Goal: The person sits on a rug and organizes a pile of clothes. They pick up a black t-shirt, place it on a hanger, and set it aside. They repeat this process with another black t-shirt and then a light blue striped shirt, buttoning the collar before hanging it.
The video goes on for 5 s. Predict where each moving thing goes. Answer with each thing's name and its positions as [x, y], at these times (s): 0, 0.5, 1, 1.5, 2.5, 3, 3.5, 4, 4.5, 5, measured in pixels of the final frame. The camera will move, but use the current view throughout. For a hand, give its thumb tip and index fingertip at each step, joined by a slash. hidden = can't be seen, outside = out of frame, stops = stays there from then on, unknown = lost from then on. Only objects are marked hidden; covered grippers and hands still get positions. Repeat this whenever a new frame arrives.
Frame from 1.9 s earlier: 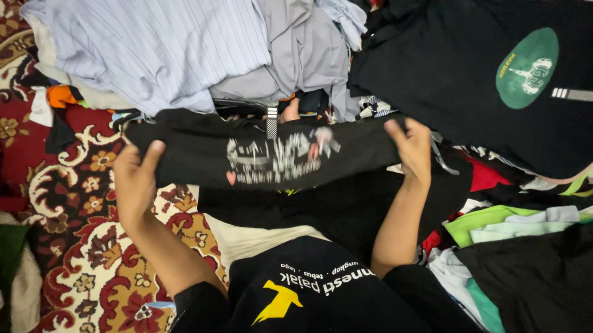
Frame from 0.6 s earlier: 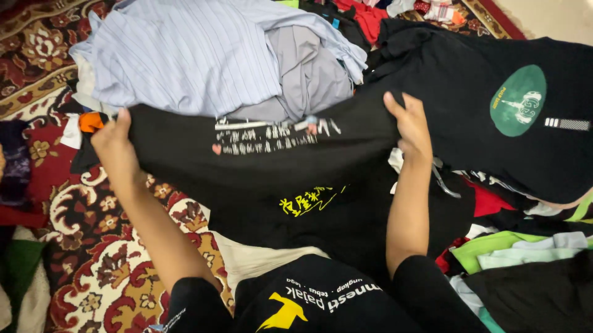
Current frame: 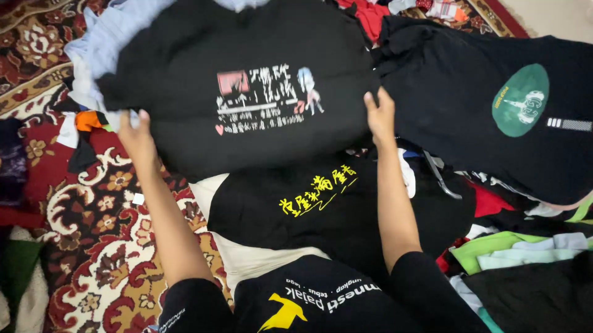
dark plastic hanger with metal hook: hidden hidden hidden hidden [134, 156] [18, 184] [145, 113] [284, 117] [326, 124] [368, 138]
left hand: [144, 110]/[130, 103] [152, 158]/[126, 141] [196, 143]/[193, 136] [183, 137]/[179, 139] [134, 166]/[124, 162] [14, 225]/[5, 233] [124, 158]/[116, 160] [251, 137]/[243, 139] [296, 143]/[302, 147] [213, 142]/[214, 135]
right hand: [366, 91]/[369, 79] [373, 109]/[380, 96] [346, 134]/[346, 125] [286, 133]/[281, 124] [249, 161]/[241, 153] [247, 152]/[238, 144] [258, 142]/[250, 129] [292, 136]/[299, 119] [312, 129]/[342, 110] [376, 119]/[370, 120]

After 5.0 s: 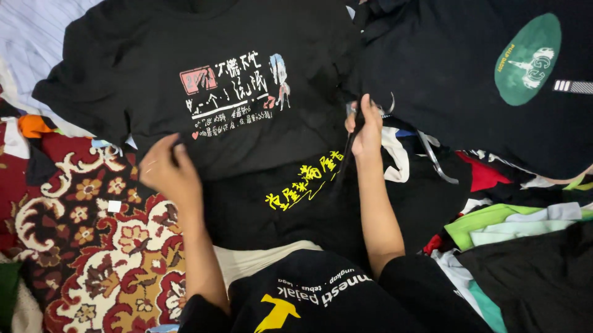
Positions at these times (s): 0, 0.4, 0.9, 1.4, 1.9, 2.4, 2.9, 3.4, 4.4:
black t-shirt with white and pink print: [230, 109] [232, 110] [229, 116] [253, 174] [246, 181] stops
dark plastic hanger with metal hook: [357, 118] [342, 103] [374, 105] [396, 151] [355, 127] [333, 114] [309, 111] [279, 89] [210, 78]
left hand: [179, 145]/[179, 137] [152, 165]/[144, 171] [110, 182]/[114, 191] [156, 239]/[144, 232] [144, 118]/[139, 110] [156, 83]/[146, 69] [156, 77]/[156, 72] [142, 77]/[140, 69] [177, 68]/[173, 65]
right hand: [365, 96]/[359, 96] [327, 114]/[342, 110] [357, 115]/[367, 110] [379, 164]/[396, 164] [349, 131]/[359, 120] [326, 122]/[328, 112] [308, 120]/[314, 116] [278, 99]/[282, 95] [203, 86]/[214, 82]

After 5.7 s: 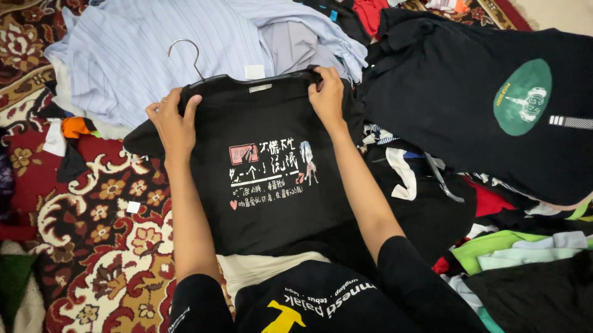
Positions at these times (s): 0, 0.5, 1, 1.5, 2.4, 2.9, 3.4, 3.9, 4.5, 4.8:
dark plastic hanger with metal hook: [218, 80] [231, 74] [259, 62] [262, 51] stops
left hand: [200, 96]/[189, 94] [212, 87]/[201, 80] [219, 88]/[200, 83] stops
right hand: [314, 83]/[315, 70] [319, 85]/[309, 61] [297, 69]/[306, 61] [277, 77]/[278, 75] [292, 88]/[284, 95] [265, 100]/[271, 95] [279, 94]/[274, 87] [268, 90]/[264, 81] stops

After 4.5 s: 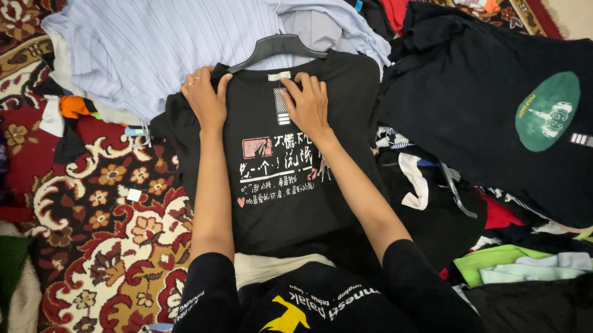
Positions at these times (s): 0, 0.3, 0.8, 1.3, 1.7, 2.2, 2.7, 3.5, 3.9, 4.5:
black t-shirt with white and pink print: [280, 175] [279, 175] [280, 175] [282, 179] [286, 178] [356, 129] [430, 117] [529, 96] [512, 103] [493, 106]
dark plastic hanger with metal hook: [277, 43] [277, 43] [289, 47] [306, 51] [334, 44] [515, 18] outside outside outside outside
left hand: [231, 75]/[215, 73] [232, 75]/[215, 74] [232, 72]/[213, 70] [248, 73]/[230, 58] [250, 51]/[232, 50] [339, 98]/[315, 37] [321, 124]/[308, 117] [511, 56]/outside [464, 131]/[469, 114] [453, 136]/[461, 119]
right hand: [281, 90]/[282, 82] [281, 86]/[282, 78] [352, 68]/[350, 55] [371, 78]/[376, 73] [398, 87]/[398, 78] [538, 100]/[537, 96] outside outside outside [543, 169]/[557, 170]

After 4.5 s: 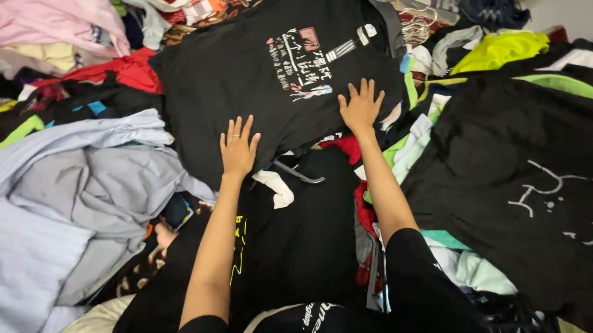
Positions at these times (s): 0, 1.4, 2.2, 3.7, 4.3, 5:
light blue striped shirt: [35, 254] outside [6, 318] [129, 316] [146, 319] [143, 320]
left hand: [258, 134]/[252, 117] outside outside [7, 287]/outside [50, 268]/[27, 274] [47, 268]/[44, 273]
right hand: [339, 95]/[350, 86] [82, 241]/[71, 231] [151, 196]/[155, 195] [130, 229]/[121, 234] [78, 249]/[68, 243] [59, 260]/[46, 257]

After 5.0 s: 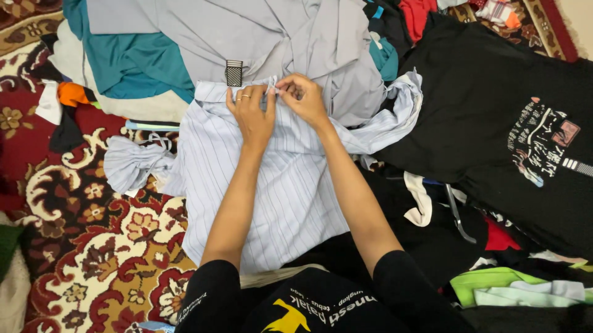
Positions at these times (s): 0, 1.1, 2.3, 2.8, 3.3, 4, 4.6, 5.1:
left hand: [273, 90]/[267, 91] [247, 86]/[246, 83] [262, 90]/[262, 100] [267, 93]/[260, 106] [215, 101]/[222, 95] [197, 102]/[196, 93] [187, 117]/[186, 106] [218, 126]/[212, 126]
right hand: [279, 92]/[277, 83] [277, 91]/[284, 89] [267, 95]/[273, 88] [271, 97]/[274, 96] [275, 90]/[280, 84] [286, 97]/[285, 69] [307, 114]/[310, 112] [353, 96]/[354, 97]

